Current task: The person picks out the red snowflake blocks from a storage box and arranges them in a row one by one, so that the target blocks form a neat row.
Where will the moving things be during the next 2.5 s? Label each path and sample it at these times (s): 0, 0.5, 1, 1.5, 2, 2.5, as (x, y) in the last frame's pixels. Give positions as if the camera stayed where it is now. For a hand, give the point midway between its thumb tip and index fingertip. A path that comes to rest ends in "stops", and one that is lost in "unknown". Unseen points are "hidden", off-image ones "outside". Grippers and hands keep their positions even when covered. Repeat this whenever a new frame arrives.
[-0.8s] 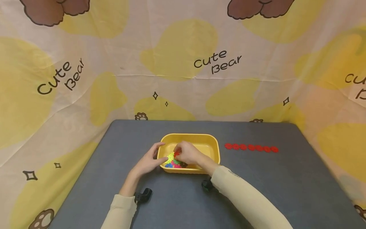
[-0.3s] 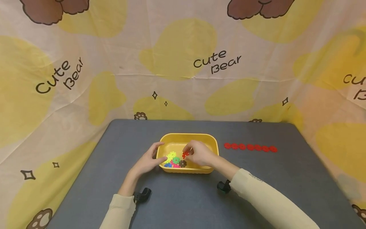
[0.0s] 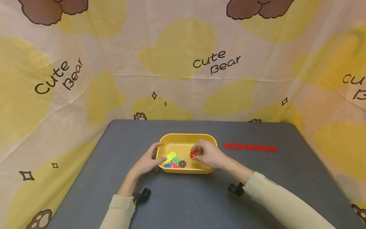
red snowflake block: (194, 155) (215, 153) (236, 149) (258, 145) (273, 146) (281, 147)
right hand: (190, 157) (212, 155) (234, 151) (255, 146) (270, 145) (278, 147)

